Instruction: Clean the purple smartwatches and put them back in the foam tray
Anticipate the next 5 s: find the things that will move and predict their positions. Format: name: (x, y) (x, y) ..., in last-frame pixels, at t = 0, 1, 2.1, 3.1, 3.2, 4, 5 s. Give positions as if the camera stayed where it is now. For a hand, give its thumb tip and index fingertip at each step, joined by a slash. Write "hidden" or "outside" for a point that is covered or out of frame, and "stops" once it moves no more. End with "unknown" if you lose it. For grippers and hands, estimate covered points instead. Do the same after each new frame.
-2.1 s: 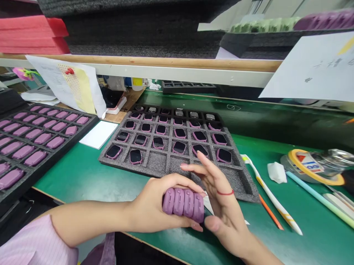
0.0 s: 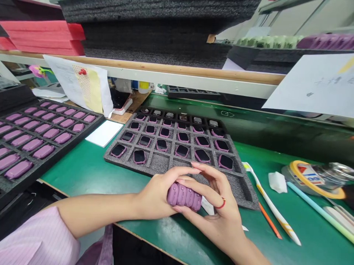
stack of purple smartwatches: (184, 197) (181, 190) (179, 189) (184, 191) (183, 192) (183, 192) (180, 186)
small white wipe: (278, 183) (281, 166) (197, 194) (278, 174) (283, 182) (290, 190) (290, 190)
white and yellow toothbrush: (271, 203) (271, 203) (271, 203) (271, 203) (271, 203) (253, 178) (236, 191)
left hand: (198, 214)/(198, 172) (193, 206)/(179, 180) (190, 200)/(182, 181) (196, 208)/(180, 182) (193, 208)/(180, 183) (194, 209)/(181, 185) (191, 198)/(184, 172)
right hand: (177, 200)/(181, 182) (264, 162)/(267, 165) (191, 188)/(185, 185) (261, 168)/(268, 174) (269, 175)/(279, 183) (238, 171)/(223, 171) (237, 174)/(229, 185)

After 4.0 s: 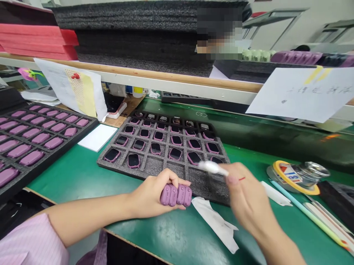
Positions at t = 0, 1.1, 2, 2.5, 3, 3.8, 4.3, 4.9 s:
stack of purple smartwatches: (176, 195) (173, 189) (174, 195) (174, 197) (173, 196) (166, 184) (170, 185) (172, 184)
white and yellow toothbrush: (239, 179) (225, 192) (258, 177) (259, 198) stops
orange plastic pry stick: (258, 218) (258, 218) (258, 218) (258, 218) (269, 185) outside (325, 179) (204, 216)
left hand: (187, 211)/(174, 188) (184, 200)/(176, 175) (181, 209)/(187, 181) (179, 208)/(189, 185) (185, 214)/(188, 184) (178, 194)/(178, 176) (183, 197)/(180, 176) (184, 197)/(182, 177)
right hand: (227, 172)/(213, 173) (225, 175)/(219, 186) (247, 167)/(255, 186) (247, 198)/(252, 204) (260, 172)/(262, 176) outside (291, 157)/(274, 161) (193, 200)/(189, 204)

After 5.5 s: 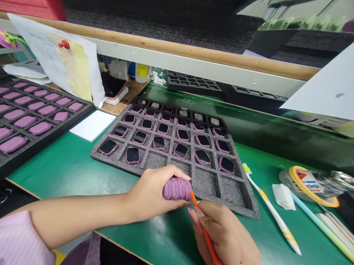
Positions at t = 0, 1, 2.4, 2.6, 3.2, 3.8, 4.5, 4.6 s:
stack of purple smartwatches: (177, 189) (175, 186) (177, 195) (177, 193) (177, 195) (177, 191) (180, 197) (179, 194)
orange plastic pry stick: (207, 238) (213, 238) (235, 193) (234, 190) (232, 191) (262, 212) (235, 192) (226, 187)
left hand: (188, 203)/(188, 181) (188, 201)/(187, 179) (189, 211)/(193, 193) (185, 207)/(192, 189) (190, 214)/(193, 191) (191, 209)/(192, 186) (190, 212)/(194, 196) (188, 209)/(194, 190)
right hand: (200, 210)/(191, 217) (196, 208)/(191, 216) (201, 191)/(200, 209) (205, 187)/(204, 200) (201, 187)/(203, 204) (212, 196)/(207, 207) (202, 188)/(204, 206) (208, 181)/(209, 199)

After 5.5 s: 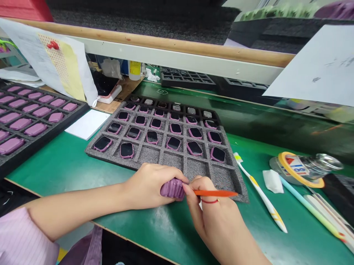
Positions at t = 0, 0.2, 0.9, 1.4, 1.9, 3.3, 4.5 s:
stack of purple smartwatches: (173, 189) (171, 184) (168, 179) (168, 181) (171, 183) (166, 179) (170, 179)
orange plastic pry stick: (212, 194) (244, 202) (241, 191) (205, 224) (191, 226) (216, 215) (193, 219)
left hand: (182, 196)/(186, 185) (183, 199)/(184, 178) (181, 198)/(182, 173) (181, 192)/(180, 173) (178, 194)/(180, 175) (178, 194)/(178, 173) (179, 190)/(179, 171)
right hand: (188, 185)/(188, 198) (201, 181)/(199, 190) (200, 183)/(197, 188) (183, 198)/(181, 204) (184, 194)/(180, 213) (197, 201)/(195, 197) (185, 200)/(179, 202)

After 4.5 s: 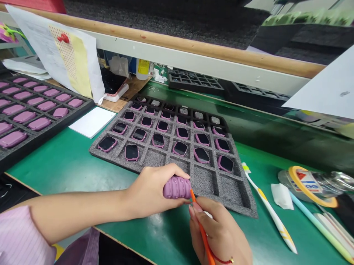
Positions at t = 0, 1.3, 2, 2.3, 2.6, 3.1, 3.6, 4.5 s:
orange plastic pry stick: (204, 236) (209, 235) (243, 210) (254, 201) (258, 230) (254, 230) (259, 203) (235, 180)
left hand: (187, 201)/(187, 179) (188, 201)/(186, 180) (185, 198)/(185, 178) (189, 204)/(185, 180) (187, 203)/(186, 180) (186, 205)/(190, 184) (187, 206)/(190, 184) (189, 210)/(190, 184)
right hand: (194, 212)/(187, 214) (192, 212)/(189, 211) (206, 193)/(206, 199) (223, 185)/(218, 190) (210, 202)/(209, 203) (206, 204)/(203, 216) (217, 194)/(215, 197) (220, 185)/(242, 148)

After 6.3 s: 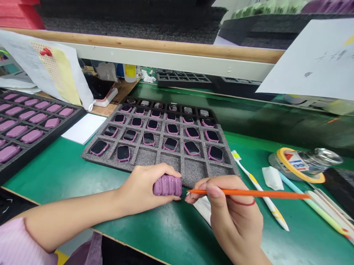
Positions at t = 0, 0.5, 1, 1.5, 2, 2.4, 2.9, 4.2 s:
orange plastic pry stick: (247, 194) (237, 210) (235, 182) (238, 211) (218, 175) (234, 204) (190, 178) (223, 170)
right hand: (207, 184)/(201, 192) (190, 189)/(189, 197) (201, 177)/(199, 189) (192, 188)/(189, 195) (204, 168)/(197, 183) (194, 189)/(188, 196) (181, 174)/(178, 190) (208, 162)/(199, 178)

